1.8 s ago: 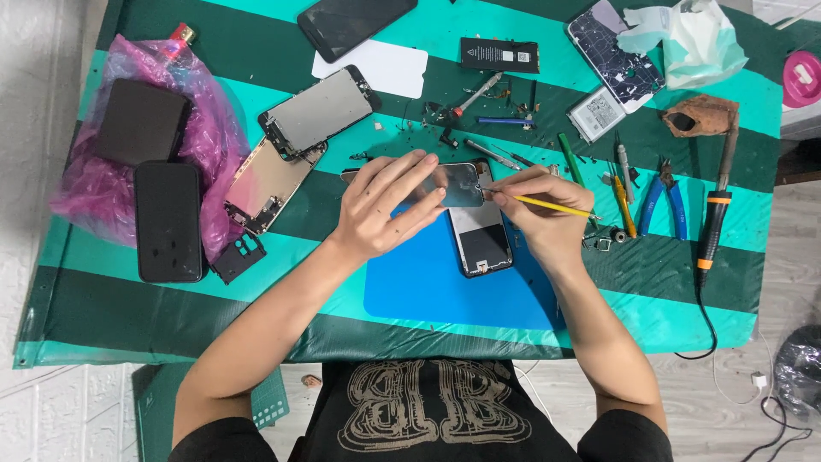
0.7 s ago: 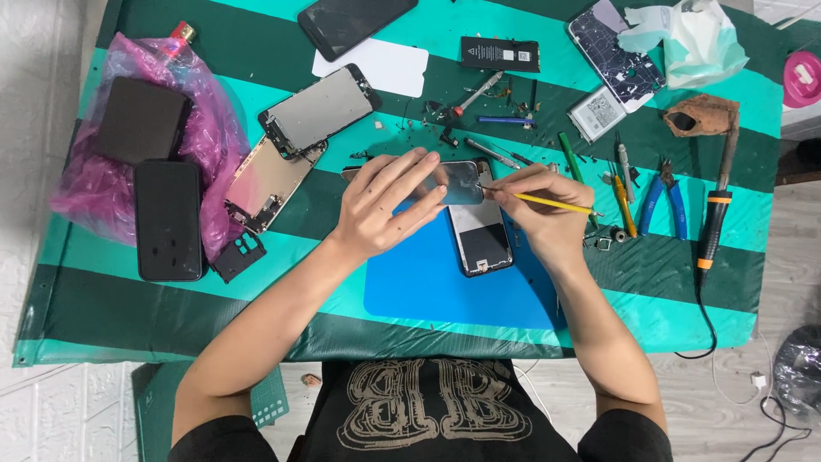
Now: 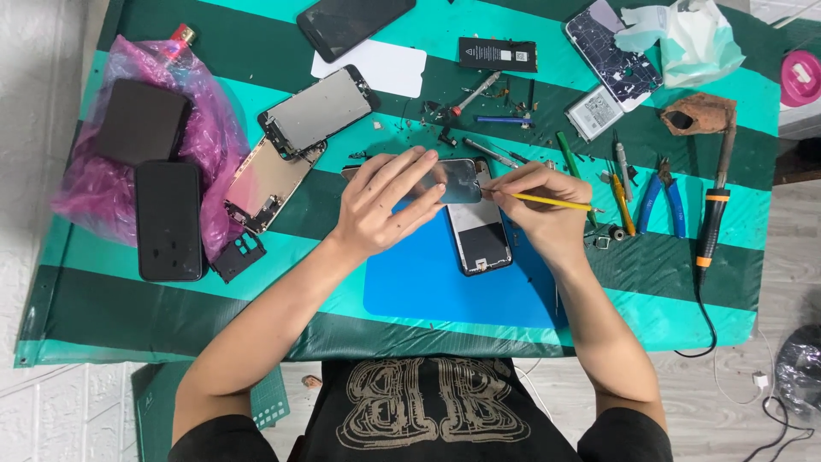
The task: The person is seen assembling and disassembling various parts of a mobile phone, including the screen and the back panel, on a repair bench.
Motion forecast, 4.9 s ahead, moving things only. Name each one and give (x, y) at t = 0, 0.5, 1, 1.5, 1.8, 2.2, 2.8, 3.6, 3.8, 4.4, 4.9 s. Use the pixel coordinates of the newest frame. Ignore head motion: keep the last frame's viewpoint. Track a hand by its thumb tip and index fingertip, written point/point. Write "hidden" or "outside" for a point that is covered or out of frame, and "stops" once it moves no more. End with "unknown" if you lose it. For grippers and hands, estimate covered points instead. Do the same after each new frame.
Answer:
yellow craft knife: (544, 200) (543, 197) (540, 190) (540, 195) (540, 188) (537, 231) (520, 277) (516, 299) (515, 308) (511, 320) (509, 315)
thin dark glass screen panel: (427, 181) (427, 179) (426, 173) (427, 175) (427, 176) (428, 182) (426, 201) (419, 206) (419, 203) (419, 202) (422, 208)
left hand: (439, 196)/(444, 190) (442, 196)/(444, 187) (439, 194)/(441, 181) (441, 195)/(443, 185) (442, 196)/(445, 188) (440, 194)/(437, 173) (441, 204)/(423, 183) (429, 211)/(414, 202) (427, 209)/(411, 207) (430, 222)/(401, 215) (439, 225)/(404, 206)
right hand: (488, 194)/(498, 189) (489, 193)/(497, 187) (488, 191)/(494, 186) (486, 191)/(498, 188) (483, 188)/(499, 186) (472, 213)/(490, 219) (466, 237)/(476, 252) (459, 261)/(461, 268) (458, 266)/(458, 274) (452, 269)/(450, 281) (450, 260)/(453, 272)

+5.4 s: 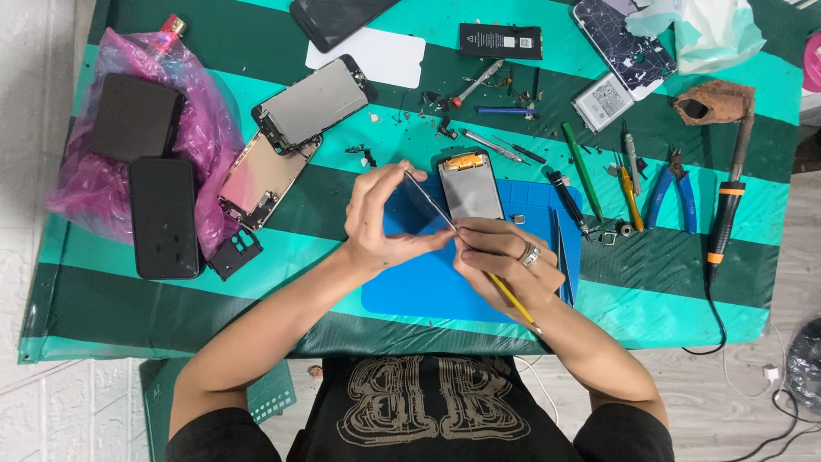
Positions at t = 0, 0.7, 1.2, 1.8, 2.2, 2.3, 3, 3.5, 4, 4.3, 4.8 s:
yellow craft knife: (503, 287) (535, 257) (494, 227) (513, 197) (522, 189) (524, 188) (524, 193) (512, 199) (501, 204) (511, 204) (523, 208)
thin dark glass screen panel: (427, 200) (408, 178) (410, 181) (444, 151) (460, 135) (465, 133) (455, 142) (451, 150) (429, 174) (417, 168) (422, 169)
white backlight panel: hidden hidden hidden (389, 168) (376, 165) (361, 159) (239, 83) stops
left hand: (457, 230)/(401, 166) (444, 205)/(390, 130) (406, 166)/(407, 140) (358, 140)/(378, 123) (364, 146)/(380, 119) (363, 150)/(353, 118) (276, 97)/(190, 38) (310, 90)/(248, 41) (465, 245)/(400, 123) (461, 230)/(388, 128) (445, 209)/(414, 156)
right hand: (451, 244)/(459, 256) (480, 222)/(480, 225) (427, 242)/(450, 194) (487, 203)/(472, 175) (503, 191)/(482, 160) (509, 190)/(489, 158) (500, 194)/(482, 161) (500, 197)/(475, 166) (477, 223)/(464, 188) (476, 212)/(469, 187) (469, 207)/(472, 182)

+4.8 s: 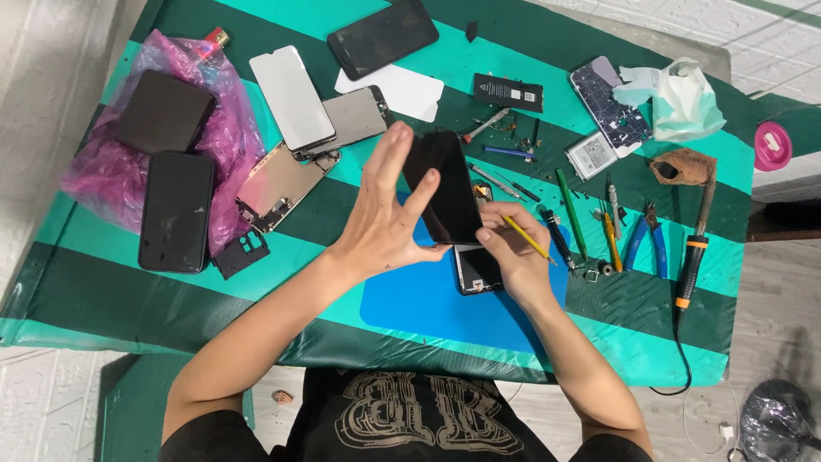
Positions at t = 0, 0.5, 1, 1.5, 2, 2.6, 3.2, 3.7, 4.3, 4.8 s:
yellow craft knife: (525, 235) (527, 234) (526, 234) (539, 226) (535, 228) (537, 227) (542, 230) (482, 231) (493, 237) (494, 249)
thin dark glass screen panel: (444, 187) (453, 192) (456, 195) (484, 174) (433, 134) (292, 88) (298, 92) stops
phone display assembly with orange flex cable: (476, 254) (476, 254) (476, 254) (476, 254) (476, 254) (476, 254) (476, 254) (479, 230) (478, 212) (477, 205)
left hand: (454, 229)/(447, 172) (454, 234)/(462, 186) (453, 234)/(461, 187) (458, 250)/(417, 141) (411, 164)/(408, 158) (281, 95)/(264, 74) (307, 103)/(310, 92) (422, 176)/(434, 166) (448, 209)/(454, 178) (451, 211)/(463, 185)
right hand: (476, 229)/(480, 207) (477, 225)/(482, 214) (477, 223)/(480, 215) (499, 217)/(500, 208) (488, 212)/(488, 200) (493, 211)/(491, 203) (502, 204)/(503, 196) (450, 241)/(489, 189) (456, 245)/(487, 187) (449, 237)/(486, 198)

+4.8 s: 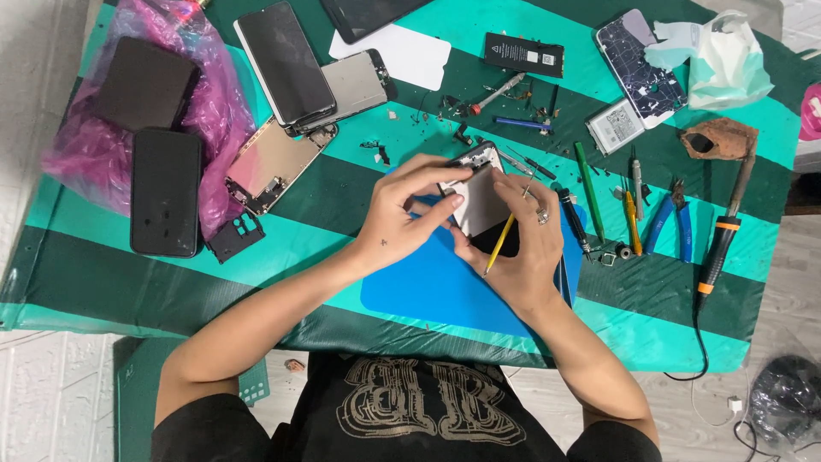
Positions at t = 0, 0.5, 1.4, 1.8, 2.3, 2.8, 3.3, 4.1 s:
yellow craft knife: (502, 239) (482, 257) (559, 209) (507, 206) (509, 178) (499, 166) stops
phone display assembly with orange flex cable: (478, 203) (458, 213) (490, 176) (444, 132) (418, 108) (492, 211) (478, 261) (487, 259)
blue tweezers: hidden (577, 265) (577, 265) (577, 265) (577, 265) (577, 265) (577, 265) (605, 258)
left hand: (455, 196)/(468, 168) (440, 208)/(455, 149) (460, 239)/(453, 154) (447, 198)/(422, 129) (433, 166)/(396, 109) (458, 260)/(468, 184) (450, 291)/(468, 231) (455, 280)/(475, 236)
right hand: (453, 224)/(494, 182) (449, 240)/(455, 218) (498, 217)/(579, 144) (515, 195)/(516, 146) (524, 170)/(524, 164) (541, 189)/(551, 168) (563, 278)/(572, 270) (564, 277)/(572, 261)

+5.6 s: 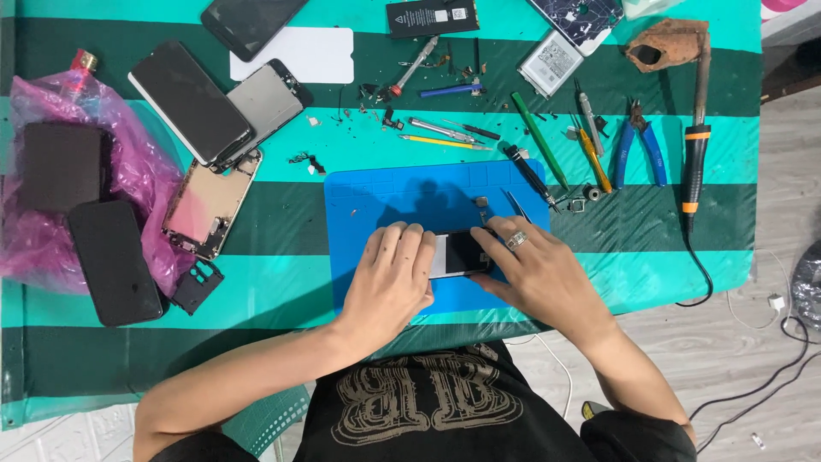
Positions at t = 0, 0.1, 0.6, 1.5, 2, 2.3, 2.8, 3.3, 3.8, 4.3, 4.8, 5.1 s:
phone display assembly with orange flex cable: (436, 255) (435, 255) (439, 256) (443, 257) (446, 256) (446, 257) (443, 254) (445, 256) (433, 252) (419, 223) (424, 217) (439, 200)
left hand: (418, 279)/(427, 238) (418, 279)/(426, 240) (419, 281)/(424, 239) (414, 284)/(425, 241) (418, 277)/(425, 240) (423, 262)/(424, 240) (415, 279)/(423, 235) (416, 283)/(424, 238) (419, 281)/(426, 221) (434, 272)/(411, 201) (435, 264)/(413, 198) (430, 257)/(408, 187)
right hand: (478, 271)/(474, 233) (477, 272)/(473, 241) (463, 272)/(463, 237) (451, 276)/(452, 222) (446, 279)/(453, 231) (444, 278)/(454, 234) (446, 281)/(459, 224) (448, 279)/(457, 224) (476, 281)/(454, 208) (426, 248)/(421, 137) (428, 238)/(427, 129) (462, 205)/(435, 130)

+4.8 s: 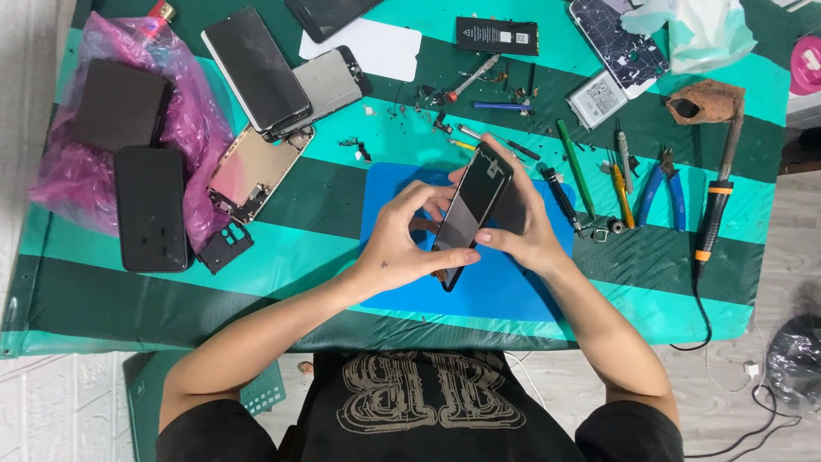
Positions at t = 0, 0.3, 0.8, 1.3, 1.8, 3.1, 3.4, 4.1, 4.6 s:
phone display assembly with orange flex cable: (470, 214) (487, 201) (505, 183) (508, 183) (502, 188) (453, 222) (451, 216) (455, 206) (452, 218)
left hand: (474, 261)/(459, 195) (469, 253)/(459, 184) (446, 219)/(448, 180) (445, 219)/(453, 189) (442, 214)/(449, 187) (455, 235)/(433, 151) (452, 238)/(433, 147) (451, 251)/(440, 152) (442, 258)/(447, 145)
right hand: (472, 235)/(486, 133) (513, 207)/(493, 135) (543, 152)/(498, 133) (544, 153)/(502, 135) (540, 172)/(501, 143) (452, 251)/(452, 182) (449, 249)/(454, 174) (458, 240)/(484, 149) (449, 267)/(478, 157)

